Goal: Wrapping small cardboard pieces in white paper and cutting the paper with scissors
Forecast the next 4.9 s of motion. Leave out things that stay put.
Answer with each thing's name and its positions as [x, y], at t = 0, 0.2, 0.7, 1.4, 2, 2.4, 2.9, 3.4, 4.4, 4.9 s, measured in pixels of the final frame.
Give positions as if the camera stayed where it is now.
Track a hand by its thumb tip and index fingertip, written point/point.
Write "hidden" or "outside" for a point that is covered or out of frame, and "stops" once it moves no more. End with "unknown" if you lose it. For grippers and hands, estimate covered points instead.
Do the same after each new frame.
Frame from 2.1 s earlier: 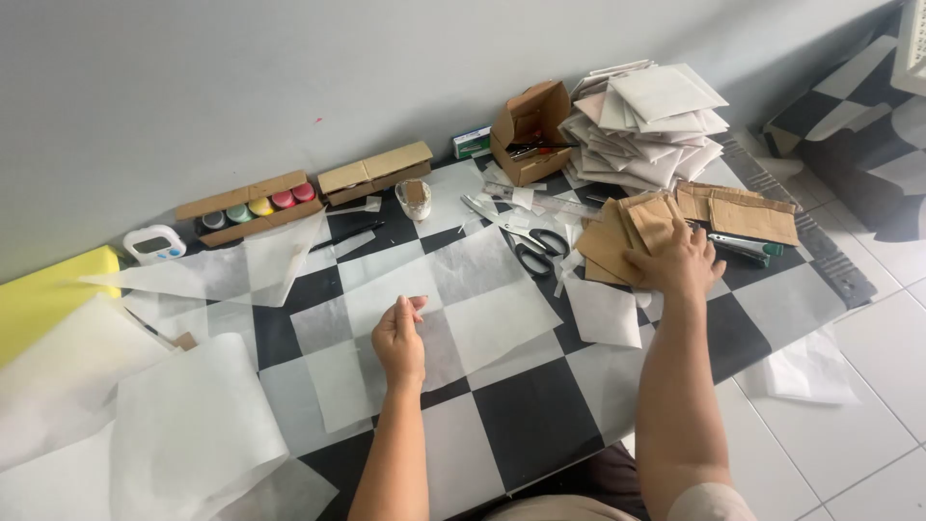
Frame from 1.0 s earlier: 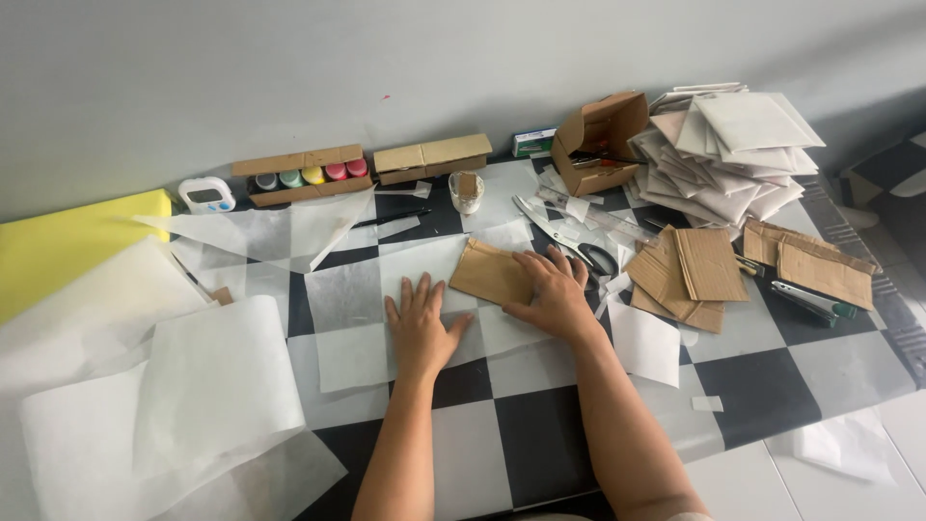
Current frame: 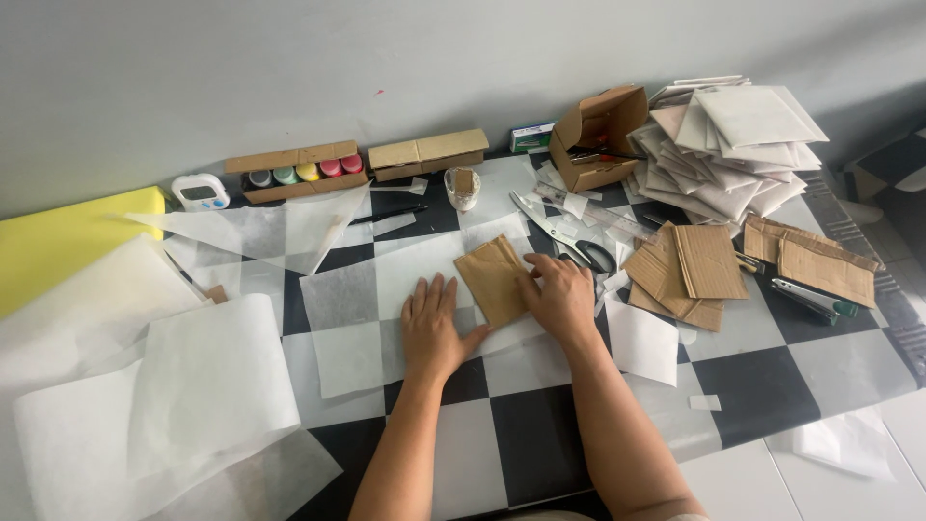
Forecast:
translucent white wrapping sheet: [431, 305] [431, 305] [431, 305] [429, 313] [426, 312] [421, 315] stops
left hand: [490, 331]/[453, 281] [489, 325]/[453, 282] [495, 325]/[457, 278] [494, 318]/[484, 288] [495, 329]/[483, 298] [491, 328]/[480, 297] [493, 331]/[478, 293] [491, 332]/[479, 293] [499, 330]/[482, 295] [510, 302]/[507, 283]
right hand: [522, 276]/[527, 261] [541, 276]/[536, 264] [548, 281]/[546, 261] [545, 283]/[539, 261] [538, 281]/[533, 269] [528, 289]/[536, 259] [520, 296]/[512, 277] [513, 298]/[508, 281] [523, 318]/[495, 251] [525, 318]/[491, 246]

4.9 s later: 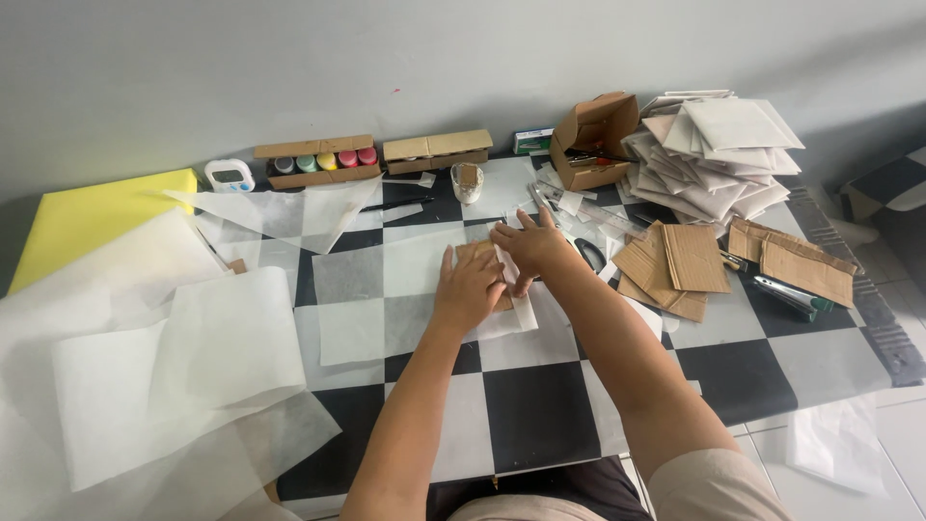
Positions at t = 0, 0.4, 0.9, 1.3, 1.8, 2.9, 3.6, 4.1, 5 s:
small clear glue cup: [467, 182] [467, 182] [467, 182] [467, 182] [467, 182] [467, 182] [467, 182] [467, 182] [441, 241]
left hand: [506, 285]/[504, 268] [511, 292]/[512, 270] [515, 307]/[515, 269] [518, 311]/[513, 268] [515, 315]/[514, 272] [509, 313]/[511, 270] [511, 309]/[512, 268] [502, 278]/[498, 253] [453, 252]/[426, 215]
right hand: [519, 301]/[490, 233] [525, 310]/[493, 235] [531, 317]/[495, 236] [531, 316]/[494, 236] [525, 327]/[500, 238] [521, 320]/[493, 235] [515, 319]/[493, 229] [490, 232]/[477, 207] [446, 257]/[446, 209]

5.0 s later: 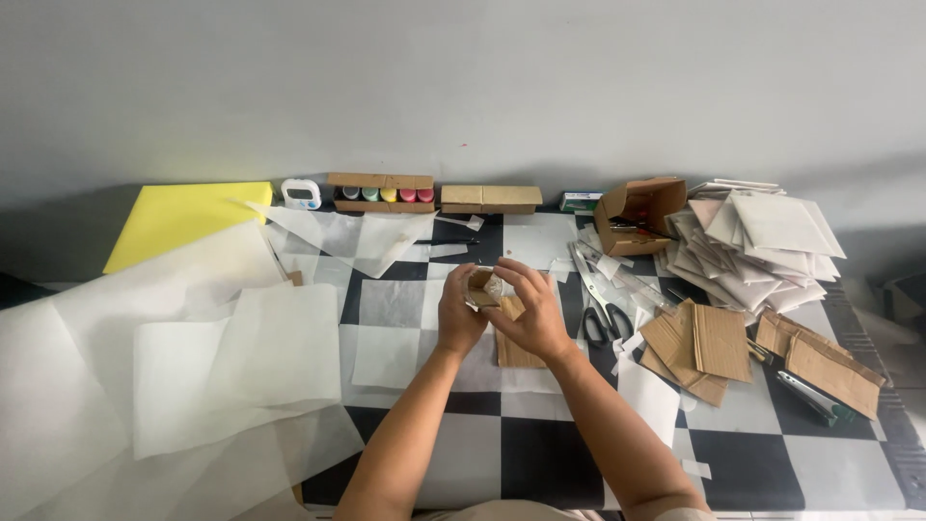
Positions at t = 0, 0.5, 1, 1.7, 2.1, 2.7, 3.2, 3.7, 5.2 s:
small clear glue cup: [482, 289] [480, 310] [486, 310] [494, 302] [495, 251] stops
small cardboard glue spreader strip: [480, 279] [493, 297] [498, 303] [504, 302] [566, 292] [563, 292] [559, 284] [553, 289] [562, 284]
left hand: [490, 300]/[472, 264] [491, 313]/[479, 288] [500, 311]/[486, 287] [502, 302]/[493, 281] [502, 271]/[486, 241] [514, 325]/[515, 311] [526, 345]/[526, 325] stops
right hand: [486, 310]/[494, 268] [498, 308]/[500, 301] [510, 313]/[513, 318] [511, 308]/[514, 300] [581, 294]/[586, 287] [575, 298]/[571, 289] [574, 287]/[568, 278] [561, 291]/[556, 282] [570, 287]/[566, 282]

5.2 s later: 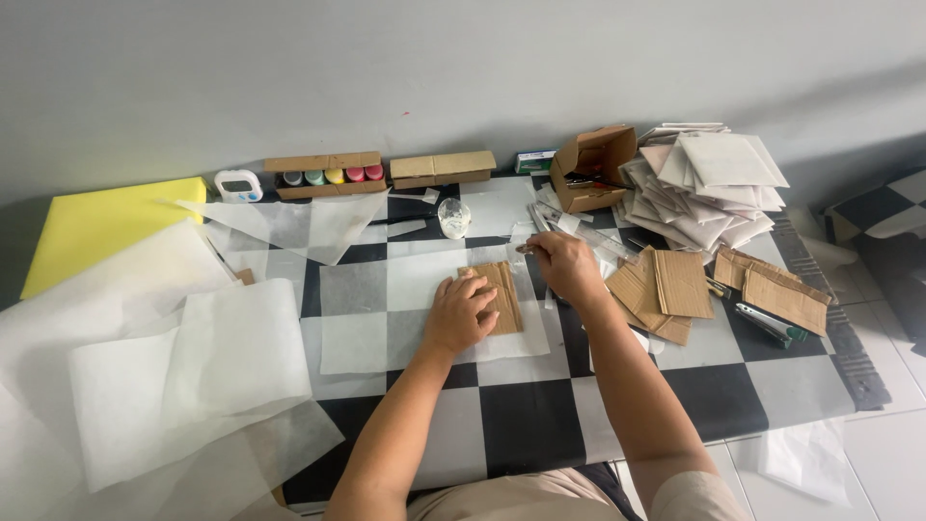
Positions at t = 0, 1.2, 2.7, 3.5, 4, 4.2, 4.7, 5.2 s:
small cardboard glue spreader strip: [525, 247] [524, 283] [534, 336] [528, 299] [541, 346] [539, 275] [513, 270] [531, 321]
right hand: [533, 249]/[528, 243] [534, 288]/[533, 284] [549, 345]/[540, 346] [534, 303]/[530, 296] [549, 348]/[545, 343] [548, 287]/[545, 279] [528, 281]/[524, 281] [543, 336]/[535, 341]

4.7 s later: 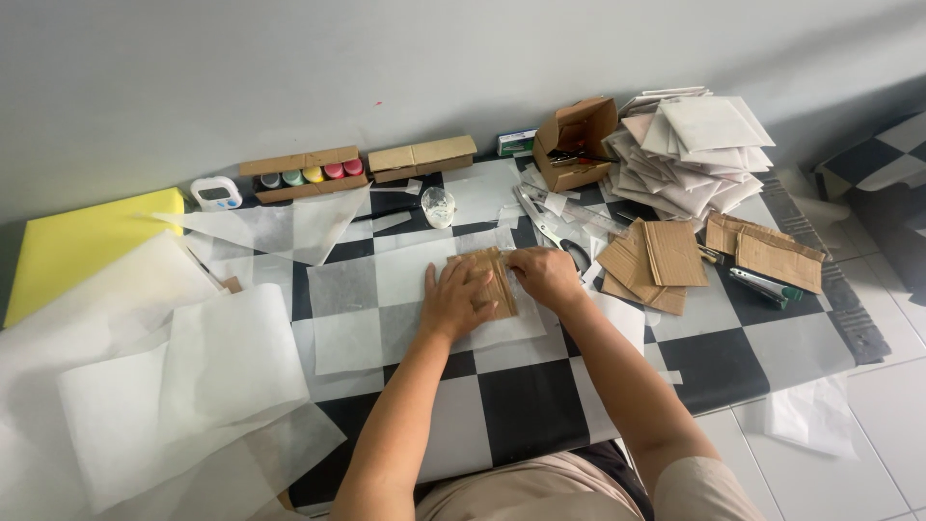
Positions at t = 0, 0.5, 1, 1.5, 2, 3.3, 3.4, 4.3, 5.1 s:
small cardboard glue spreader strip: [502, 255] [526, 305] [517, 271] [533, 272] [533, 293] [514, 204] [485, 207] [435, 198] [435, 198]
right hand: [518, 265]/[514, 265] [537, 319]/[529, 324] [527, 278]/[525, 282] [542, 278]/[542, 271] [540, 288]/[542, 279] [520, 227]/[524, 227] [491, 209]/[490, 204] [553, 291]/[543, 276] [605, 272]/[603, 264]

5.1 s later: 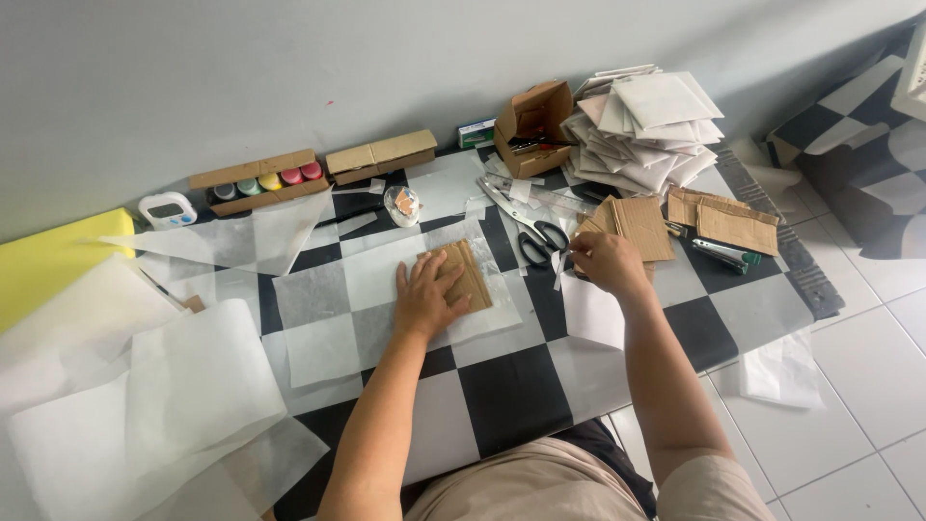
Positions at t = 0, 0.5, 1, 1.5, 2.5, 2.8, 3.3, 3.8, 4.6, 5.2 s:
small brown cardboard piece: [460, 278] [460, 278] [460, 278] [460, 278] [460, 278] [460, 278] [460, 278] [460, 278] [443, 283] [441, 284]
translucent white wrapping sheet: [394, 302] [394, 302] [394, 302] [394, 302] [394, 302] [394, 302] [394, 302] [394, 302] [374, 300] [374, 301]
right hand: [575, 257]/[573, 250] [560, 218]/[571, 217] [562, 209]/[566, 208] [513, 267]/[505, 264] [501, 279]/[505, 284] [517, 287]/[515, 298] [536, 241]/[531, 234] [497, 268]/[497, 258] [479, 286]/[474, 280] [475, 299]/[464, 277]

